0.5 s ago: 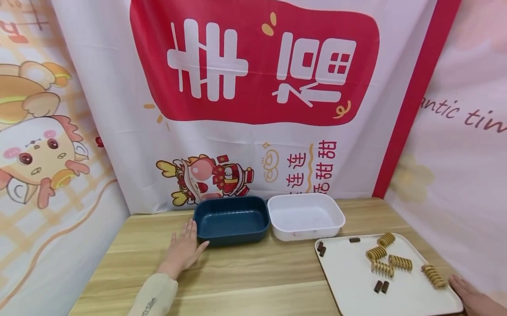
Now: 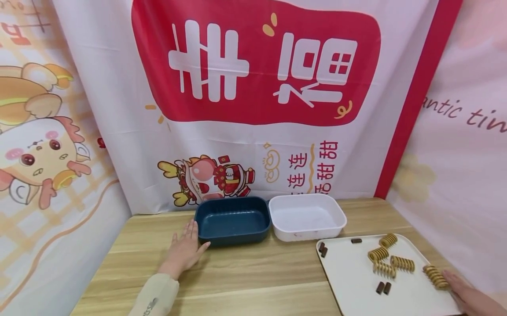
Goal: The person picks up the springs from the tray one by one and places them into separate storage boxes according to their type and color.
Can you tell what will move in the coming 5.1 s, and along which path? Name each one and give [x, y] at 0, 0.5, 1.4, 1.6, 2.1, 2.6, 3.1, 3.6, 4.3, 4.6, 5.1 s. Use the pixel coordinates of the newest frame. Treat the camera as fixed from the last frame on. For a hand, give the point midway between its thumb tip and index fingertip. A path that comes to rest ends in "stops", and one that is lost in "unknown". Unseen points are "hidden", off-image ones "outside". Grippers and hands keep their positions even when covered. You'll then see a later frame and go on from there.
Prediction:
white tray: [385, 278] [380, 279] [340, 284] [331, 286] [305, 287] [283, 287] [270, 286] [262, 273] stops
yellow coil spring: [402, 263] [402, 263] [402, 263] [402, 263] [402, 263] [402, 263] [402, 263] [402, 263] [290, 276] stops

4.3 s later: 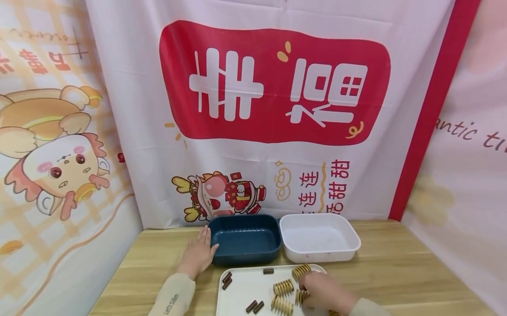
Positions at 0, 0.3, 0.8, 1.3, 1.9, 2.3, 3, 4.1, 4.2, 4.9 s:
yellow coil spring: [303, 298] [301, 295] [300, 293] [300, 294] [300, 257] [301, 228] [300, 207] [291, 242] [292, 242] [288, 239]
right hand: [301, 298] [300, 297] [301, 296] [299, 299] [294, 255] [296, 225] [297, 204] [288, 237] [288, 234] [290, 239]

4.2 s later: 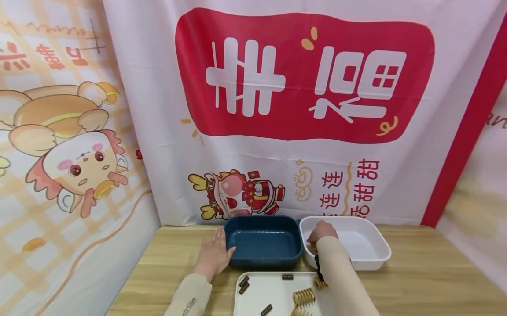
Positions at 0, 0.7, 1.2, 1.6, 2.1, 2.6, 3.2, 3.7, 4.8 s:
yellow coil spring: [303, 297] [303, 297] [303, 297] [301, 298] [300, 296] [300, 294] [301, 294] [300, 294] [303, 277]
right hand: [309, 237] [312, 246] [301, 293] [301, 296] [299, 294] [298, 295] [299, 295] [299, 295] [297, 276]

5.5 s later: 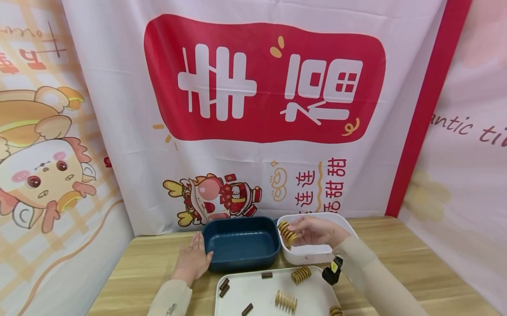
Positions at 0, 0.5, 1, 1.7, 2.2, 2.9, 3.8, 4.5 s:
yellow coil spring: [287, 233] [288, 209] [296, 209] [298, 232] [296, 235] [293, 238] stops
right hand: [284, 230] [285, 206] [291, 206] [292, 230] [292, 233] [294, 224] [284, 274] [282, 299]

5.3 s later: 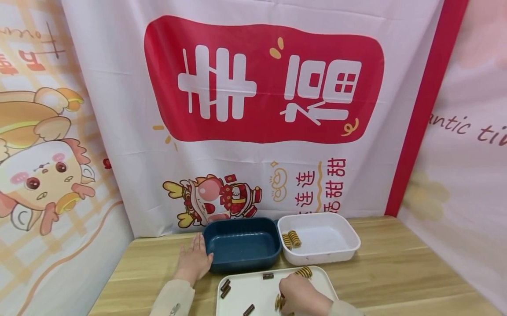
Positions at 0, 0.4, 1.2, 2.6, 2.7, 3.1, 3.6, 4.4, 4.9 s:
yellow coil spring: [281, 304] [281, 303] [279, 300] [282, 273] [281, 267] [282, 248] [295, 217] [305, 208] [304, 229]
right hand: [284, 305] [284, 305] [284, 303] [276, 269] [276, 264] [276, 245] [289, 215] [301, 204] [297, 225]

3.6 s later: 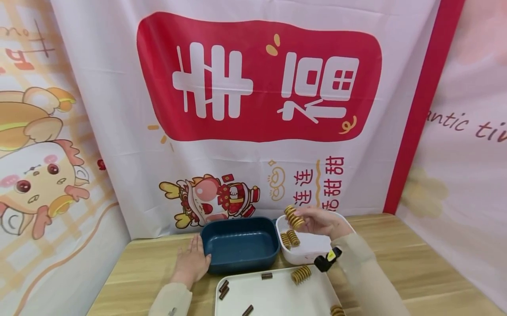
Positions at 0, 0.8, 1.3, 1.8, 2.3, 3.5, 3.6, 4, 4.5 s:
yellow coil spring: [294, 217] [303, 207] [303, 228] [305, 240] stops
right hand: [288, 215] [299, 203] [296, 224] [297, 237] [300, 233] [298, 281] stops

